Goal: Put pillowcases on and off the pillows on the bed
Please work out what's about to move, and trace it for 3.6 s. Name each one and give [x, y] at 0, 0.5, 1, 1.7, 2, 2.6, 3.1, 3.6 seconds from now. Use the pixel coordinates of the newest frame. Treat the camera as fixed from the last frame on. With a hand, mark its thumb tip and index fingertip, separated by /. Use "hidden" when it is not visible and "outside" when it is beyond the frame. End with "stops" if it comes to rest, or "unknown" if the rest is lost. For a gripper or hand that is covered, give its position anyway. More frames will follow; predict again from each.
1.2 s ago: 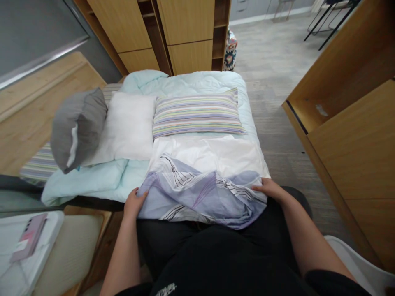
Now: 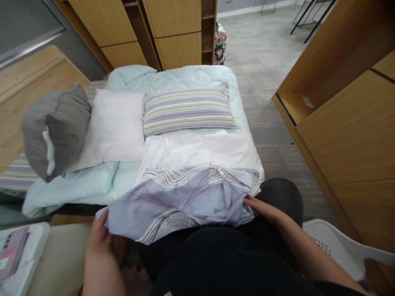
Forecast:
lavender wave-patterned pillowcase: [182, 201] [192, 148] [198, 142] [197, 174] [196, 174] stops
right hand: [240, 203]/[235, 197] [294, 118]/[293, 113] [277, 140]/[276, 134] [271, 194]/[268, 187] [231, 189]/[229, 179] [214, 170]/[220, 172] [210, 177]/[211, 174] [211, 177]/[209, 168]

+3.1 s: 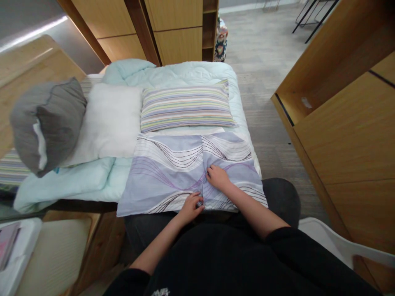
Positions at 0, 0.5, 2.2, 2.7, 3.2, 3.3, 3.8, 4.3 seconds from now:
lavender wave-patterned pillowcase: [191, 171] [190, 172] [185, 145] stops
striped pillowcase: [186, 107] [186, 107] hidden [239, 161] [209, 184] [207, 185] [200, 184] [203, 184]
left hand: [202, 207]/[204, 202] [190, 189]/[189, 194] [166, 180]/[156, 167] [151, 139]/[152, 139] [95, 130]/[94, 132] [135, 151]/[128, 145] [167, 179]/[163, 167] [170, 186]/[171, 170]

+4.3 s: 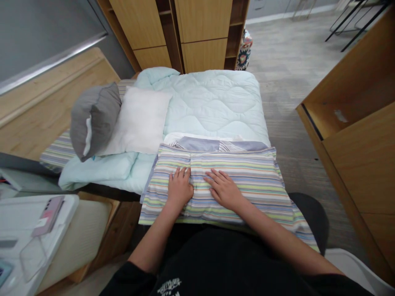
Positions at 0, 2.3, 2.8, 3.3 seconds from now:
striped pillowcase: [219, 187] [222, 184] [242, 178] [241, 184]
long white pillow: hidden [176, 182] [219, 187] [195, 155]
left hand: [187, 184]/[189, 170] [168, 178]/[169, 170] [180, 177]/[179, 175] [181, 192]/[179, 185]
right hand: [211, 190]/[203, 179] [176, 183]/[176, 180] [237, 190]/[246, 197] [194, 202]/[184, 203]

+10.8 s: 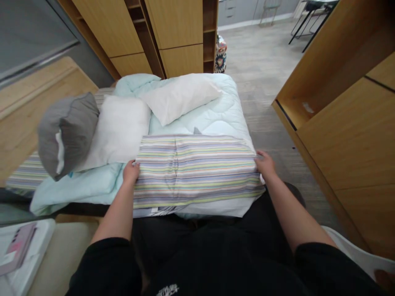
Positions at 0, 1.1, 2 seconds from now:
left hand: [140, 162]/[137, 161] [183, 179]/[179, 170] [193, 182]/[193, 173]

